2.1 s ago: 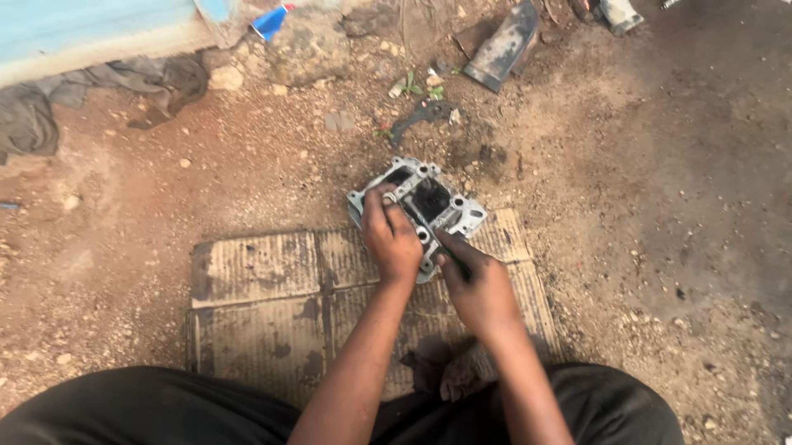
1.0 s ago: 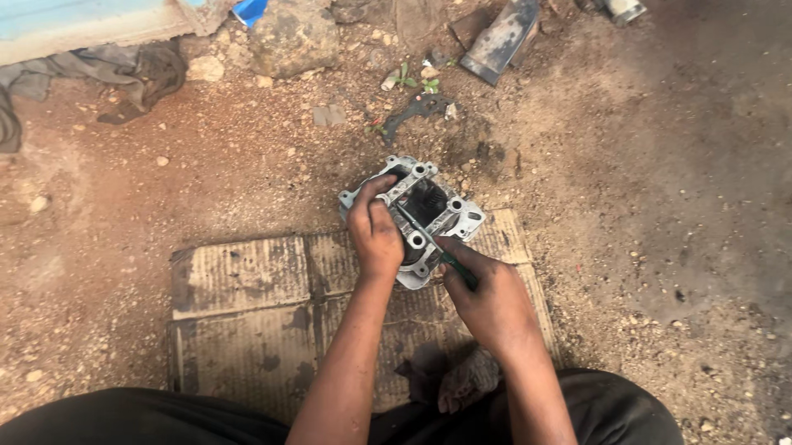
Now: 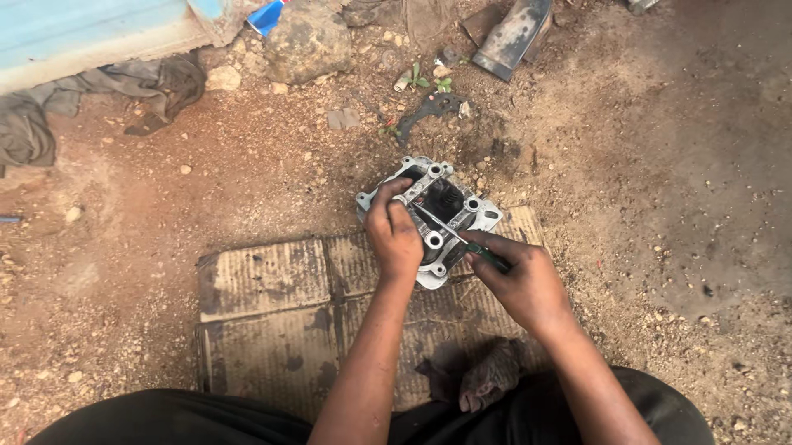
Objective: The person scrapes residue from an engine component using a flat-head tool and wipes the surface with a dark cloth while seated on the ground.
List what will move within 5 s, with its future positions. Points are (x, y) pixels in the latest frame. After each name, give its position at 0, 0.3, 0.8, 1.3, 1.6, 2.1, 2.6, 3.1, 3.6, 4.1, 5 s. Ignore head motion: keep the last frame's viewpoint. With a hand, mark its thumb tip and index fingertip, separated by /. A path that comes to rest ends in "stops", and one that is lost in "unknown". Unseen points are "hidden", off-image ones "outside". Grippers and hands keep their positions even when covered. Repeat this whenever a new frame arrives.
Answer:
metal engine cylinder head: (431, 218) (430, 210) (437, 210) (432, 207) (430, 209) (433, 210) (429, 213) (428, 211) (423, 216) (412, 220) (407, 206)
green-handled flat-head screwdriver: (463, 240) (447, 240) (459, 234) (473, 229) (475, 228) (470, 228) (468, 226) (462, 233) (458, 195) (525, 266) (595, 281)
dark greasy cloth: (476, 375) (476, 375) (476, 375) (476, 375) (476, 375) (476, 375) (476, 375) (476, 375) (476, 375) (476, 375) (429, 179)
left hand: (391, 208)/(407, 184) (390, 208)/(401, 180) (393, 207)/(403, 183) (393, 197)/(403, 176) (396, 195)/(404, 177) (408, 197)/(418, 172) (408, 195)/(416, 169) (397, 203)/(413, 177) (400, 205)/(411, 188) (402, 204)/(368, 165) (402, 193)/(398, 162)
right hand: (466, 261)/(462, 234) (454, 266)/(454, 240) (456, 252)/(466, 222) (475, 249)/(478, 222) (481, 246)/(485, 222) (477, 247)/(475, 223) (476, 246)/(477, 222) (470, 252)/(468, 228) (462, 201)/(465, 203) (520, 310)/(530, 278) (433, 174)/(451, 174)

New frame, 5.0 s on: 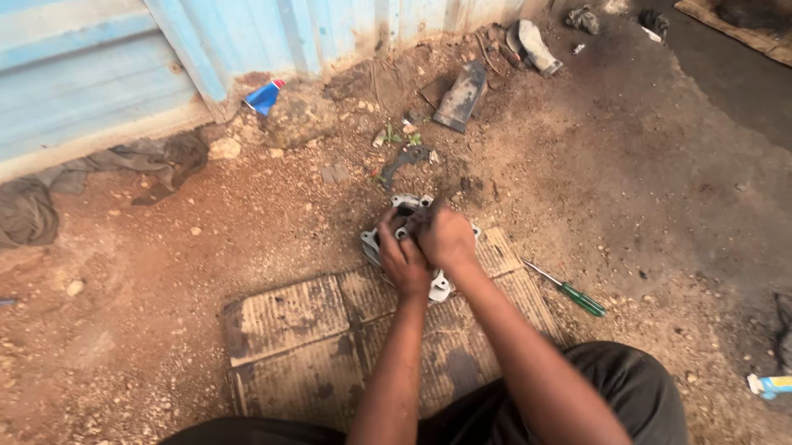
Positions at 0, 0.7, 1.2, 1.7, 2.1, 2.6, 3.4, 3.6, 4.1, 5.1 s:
metal engine cylinder head: (418, 241) (437, 243) (465, 240) (461, 243) (465, 250) (466, 237) (458, 246) (458, 246) (458, 246) (437, 249)
green-handled flat-head screwdriver: (564, 288) (564, 288) (579, 281) (572, 275) (523, 240) (491, 252) (539, 244) (522, 282) (512, 319) (481, 253)
dark greasy cloth: (422, 222) (489, 331) (487, 374) (487, 374) (487, 374) (487, 374) (486, 328) (427, 315) (455, 353) (304, 354)
left hand: (402, 237)/(394, 212) (394, 239)/(391, 215) (410, 234)/(409, 219) (434, 238)/(421, 217) (427, 238)/(426, 224) (428, 232)/(426, 218) (481, 352)/(477, 342) (424, 335)/(423, 307) (461, 336)/(449, 329) (450, 266)/(398, 210)
right hand: (421, 219)/(436, 218) (508, 312)/(507, 327) (583, 283)/(597, 262) (568, 286)/(585, 273) (525, 263)/(517, 246) (498, 273)/(490, 251) (539, 257)/(538, 232) (532, 299)/(518, 273) (526, 333)/(499, 313) (486, 270)/(479, 251)

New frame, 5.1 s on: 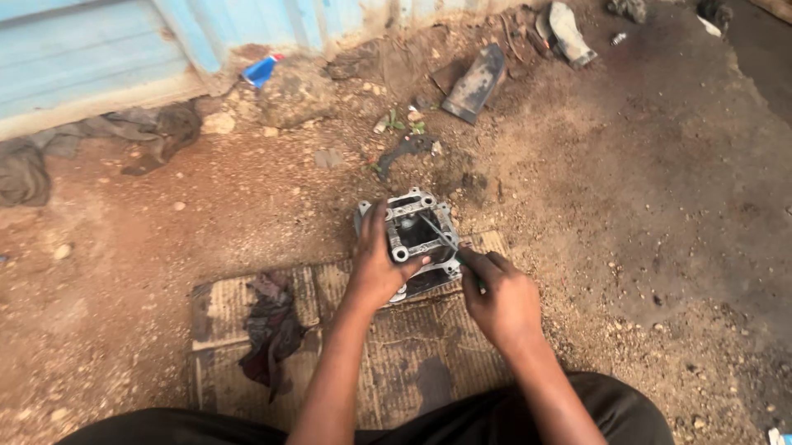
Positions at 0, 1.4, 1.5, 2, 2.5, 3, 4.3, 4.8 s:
right hand: (465, 271)/(460, 249) (460, 271)/(456, 254) (462, 271)/(458, 254) (455, 280)/(453, 263) (456, 283)/(450, 260) (450, 277)/(445, 255) stops

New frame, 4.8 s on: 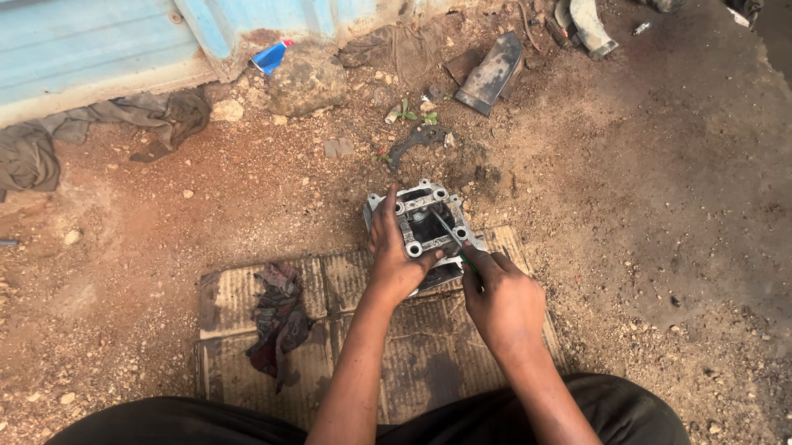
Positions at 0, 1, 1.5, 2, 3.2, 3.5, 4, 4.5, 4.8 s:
metal engine cylinder head: (421, 235) (426, 231) (440, 233) (437, 241) (436, 240) (437, 238) (439, 238) (443, 236) (444, 243)
green-handled flat-head screwdriver: (463, 247) (466, 251) (474, 253) (482, 251) (487, 257) (476, 260) (478, 256) (486, 252) (510, 242)
left hand: (445, 256)/(392, 184) (458, 257)/(394, 199) (471, 264)/(414, 211) (479, 270)/(417, 220) (478, 271)/(433, 230) (479, 269)/(438, 228) (477, 271)/(437, 228) (481, 271)/(436, 230) (461, 256)/(411, 223)
right hand: (468, 269)/(467, 248) (473, 270)/(472, 248) (476, 273)/(477, 254) (487, 268)/(489, 249) (491, 267)/(495, 254) (480, 273)/(482, 255) (482, 274)/(485, 257) (482, 279)/(479, 248) (504, 263)/(523, 234)

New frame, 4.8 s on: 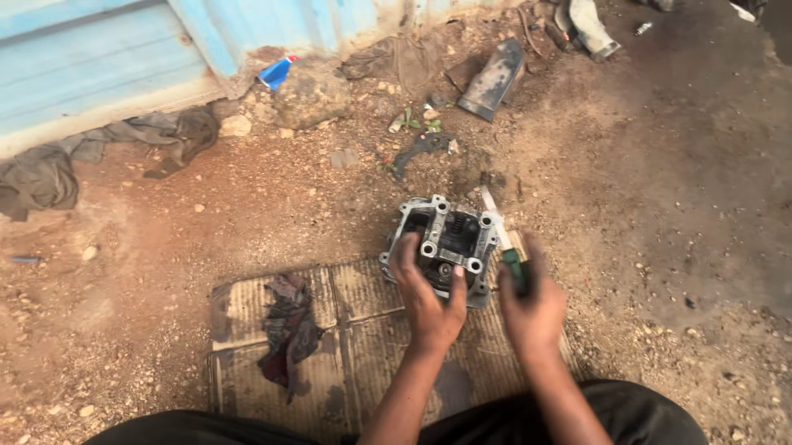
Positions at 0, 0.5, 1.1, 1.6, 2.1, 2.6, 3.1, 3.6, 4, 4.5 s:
metal engine cylinder head: (441, 250) (436, 251) (438, 258) (446, 250) (377, 266) (377, 266) (402, 260) (443, 269) (409, 244) (410, 231)
green-handled flat-head screwdriver: (507, 247) (519, 237) (499, 252) (506, 267) (486, 261) (491, 255) (503, 242) (485, 225) (472, 248) (470, 281)
left hand: (458, 263)/(408, 231) (399, 263)/(378, 255) (400, 273)/(370, 266) (405, 250)/(387, 240) (333, 280)/(317, 268) (329, 273)/(313, 258) (364, 260)/(348, 213) (430, 285)/(426, 226) (400, 236)/(360, 182) (378, 217)/(364, 160)
right hand: (502, 268)/(520, 240) (514, 254)/(519, 238) (498, 264)/(491, 265) (505, 279)/(497, 285) (486, 271)/(474, 274) (489, 268)/(479, 267) (500, 263)/(508, 241) (490, 239)/(489, 221) (475, 270)/(474, 246) (479, 303)/(473, 270)

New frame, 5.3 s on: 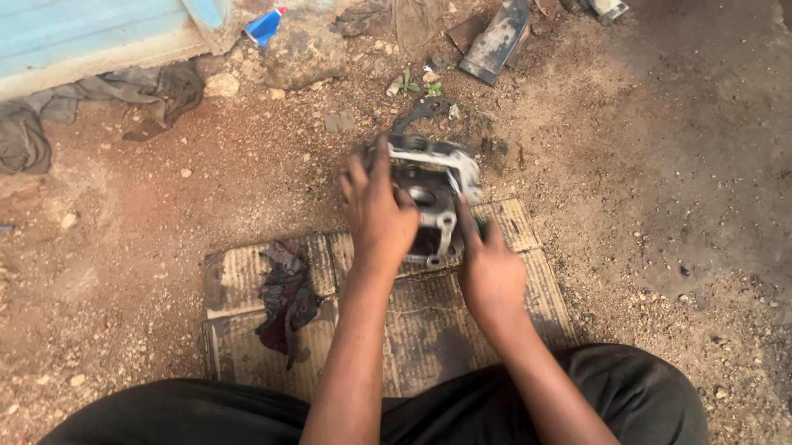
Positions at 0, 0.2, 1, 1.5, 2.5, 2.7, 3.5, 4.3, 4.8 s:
green-handled flat-head screwdriver: (468, 213) (467, 214) (464, 210) (474, 207) (485, 213) (482, 210) (482, 197) (495, 212) (481, 204)
left hand: (394, 198)/(381, 131) (397, 196)/(380, 136) (397, 190)/(372, 132) (394, 188)/(373, 132) (391, 209)/(371, 150) (393, 204)/(369, 149) (412, 208)/(352, 161) (402, 202)/(347, 154) (408, 202)/(351, 159)
right hand: (475, 248)/(463, 196) (479, 253)/(467, 208) (477, 248)/(465, 209) (487, 241)/(477, 209) (489, 245)/(486, 214) (488, 247)/(484, 212) (493, 224)/(487, 190) (502, 244)/(497, 217) (491, 239)/(485, 201)

